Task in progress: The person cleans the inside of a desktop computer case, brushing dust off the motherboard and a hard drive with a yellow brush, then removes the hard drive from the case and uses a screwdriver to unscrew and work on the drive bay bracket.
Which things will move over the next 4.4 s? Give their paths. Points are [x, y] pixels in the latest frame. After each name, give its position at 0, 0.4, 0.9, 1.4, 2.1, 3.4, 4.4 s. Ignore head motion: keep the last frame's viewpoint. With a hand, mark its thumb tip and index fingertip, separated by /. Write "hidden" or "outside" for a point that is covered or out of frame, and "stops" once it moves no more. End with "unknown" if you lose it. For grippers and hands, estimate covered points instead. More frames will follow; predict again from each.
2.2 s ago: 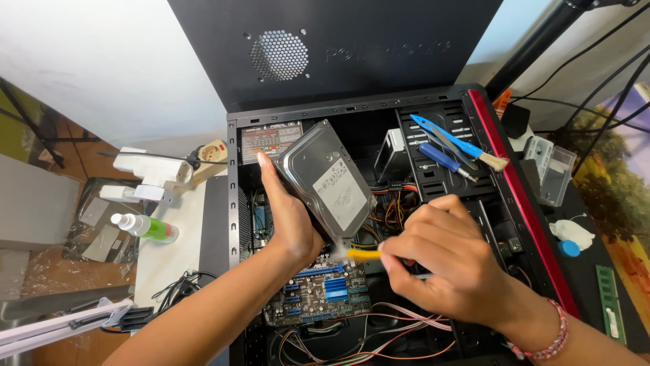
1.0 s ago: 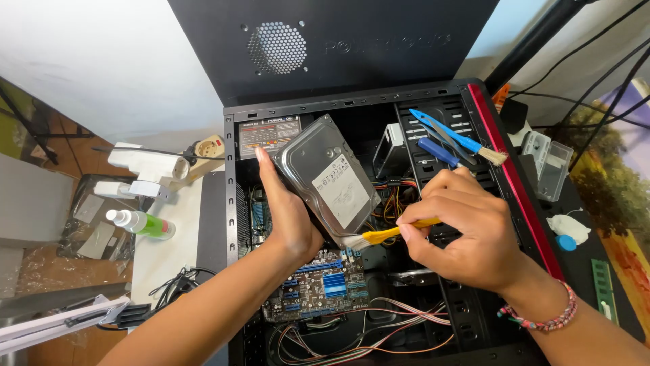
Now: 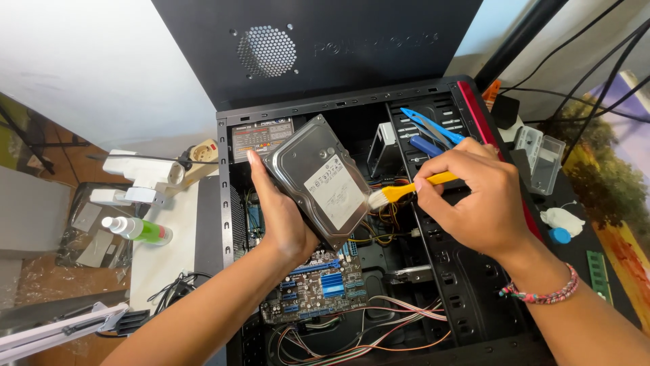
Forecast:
hard drive: [323, 182] [332, 186] [354, 206] [361, 218] [364, 221] [366, 219] [334, 192]
yellow brush: [410, 188] [423, 174] [427, 162] [391, 198] [427, 165] [462, 150] [431, 192]
left hand: [250, 156]/[323, 144] [260, 154]/[342, 150] [305, 157]/[366, 168] [323, 160]/[381, 183] [336, 169]/[376, 187] [338, 171]/[378, 183] [256, 158]/[349, 148]
right hand: [420, 182]/[424, 181] [435, 168]/[438, 167] [443, 155]/[448, 152] [406, 194]/[409, 185] [443, 158]/[441, 159] [479, 138]/[482, 142] [442, 184]/[445, 181]

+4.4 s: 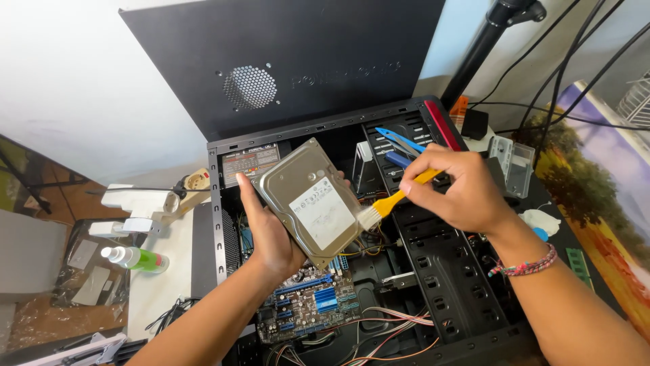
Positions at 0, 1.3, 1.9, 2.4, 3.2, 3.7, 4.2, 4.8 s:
hard drive: [311, 203] [338, 226] [343, 238] [343, 243] [373, 215] [372, 208] [366, 208] [360, 213]
yellow brush: [397, 196] [395, 172] [399, 179] stops
left hand: [236, 177]/[323, 163] [270, 187]/[348, 187] [287, 186]/[340, 186] [300, 184]/[357, 192] [324, 193]/[349, 194] [336, 203]/[341, 187] [339, 206]/[336, 184] [385, 255]/[332, 184]
right hand: [406, 188]/[409, 185] [404, 183]/[418, 175] [341, 316]/[330, 207] [338, 290]/[324, 210] [370, 293]/[393, 154] [375, 274]/[388, 155] [370, 270]/[385, 158] [361, 278]/[365, 184]

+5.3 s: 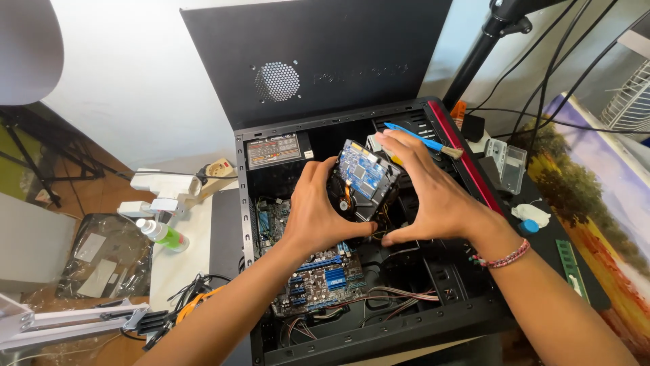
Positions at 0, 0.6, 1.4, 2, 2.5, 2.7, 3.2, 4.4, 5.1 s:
hard drive: [363, 181] [379, 196] [480, 195] [596, 238] outside outside outside outside outside
left hand: [370, 228]/[332, 159] [365, 243]/[368, 159] [437, 241]/[460, 155] [550, 267]/[597, 176] [621, 336]/outside outside outside outside outside
right hand: [386, 245]/[379, 138] [384, 226]/[373, 154] [484, 236]/[510, 161] [587, 278]/[648, 215] outside outside outside outside outside

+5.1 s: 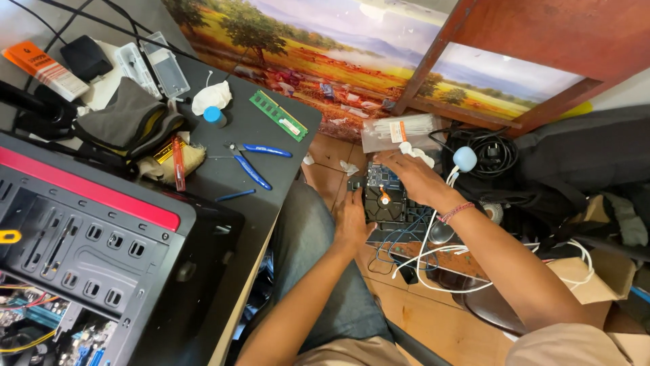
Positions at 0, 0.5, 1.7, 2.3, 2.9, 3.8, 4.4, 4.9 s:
hard drive: [385, 193] [384, 191] [362, 191] [362, 191] [362, 191] [362, 191] hidden hidden
left hand: [375, 226]/[358, 188] [368, 223]/[359, 196] outside outside outside outside/[19, 333] outside/[16, 320] outside
right hand: [410, 185]/[376, 159] [398, 188]/[396, 156] outside outside outside outside outside outside

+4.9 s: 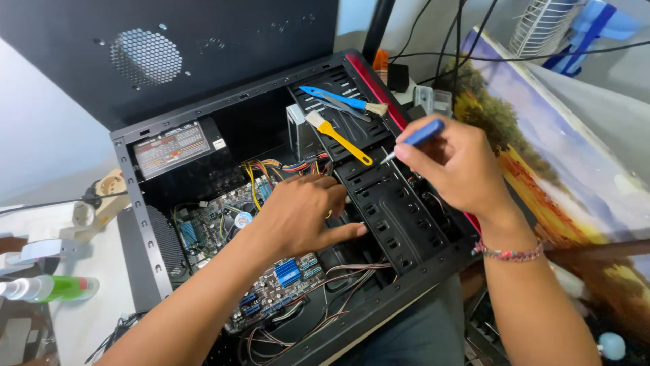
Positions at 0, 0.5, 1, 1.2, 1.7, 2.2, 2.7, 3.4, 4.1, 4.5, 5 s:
small blue screwdriver: [416, 138] [451, 190] [449, 199] [447, 198] [439, 197] [434, 201] [441, 204] [437, 201] stops
left hand: [362, 235]/[332, 212] [367, 253]/[334, 220] [371, 244]/[347, 238] [369, 243]/[349, 239] [365, 244]/[349, 248] [355, 251]/[347, 250] [356, 248]/[347, 247] [365, 243]/[348, 244] stops
right hand: [401, 152]/[403, 143] [437, 178]/[446, 177] [429, 182]/[438, 180] [428, 183]/[436, 178] [421, 184]/[437, 165] [432, 186]/[435, 171] [433, 188]/[445, 171] [436, 185]/[439, 174] [440, 186]/[438, 179] [431, 188]/[437, 177] [438, 193]/[440, 177]

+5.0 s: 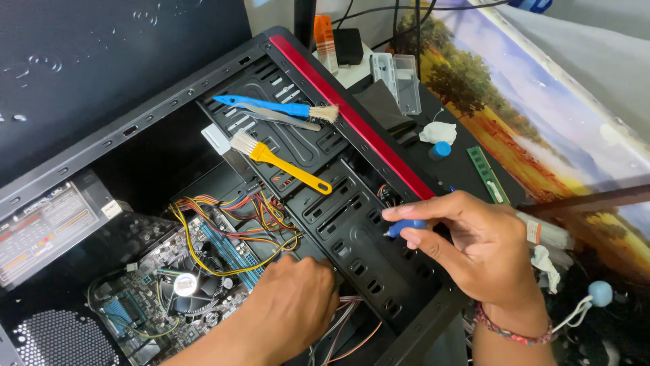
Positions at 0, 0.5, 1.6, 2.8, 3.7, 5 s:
small blue screwdriver: [406, 227] [423, 223] [421, 212] [417, 214] [407, 214] [411, 225]
left hand: [332, 294]/[311, 301] [321, 265]/[320, 257] [369, 235]/[382, 220] [366, 269]/[370, 253] [347, 281]/[360, 276] [349, 276]/[364, 271]
right hand: [411, 232]/[409, 211] [423, 215]/[424, 198] [425, 210]/[428, 189] [416, 214]/[423, 189] [416, 211]/[418, 194] [409, 231]/[422, 213]

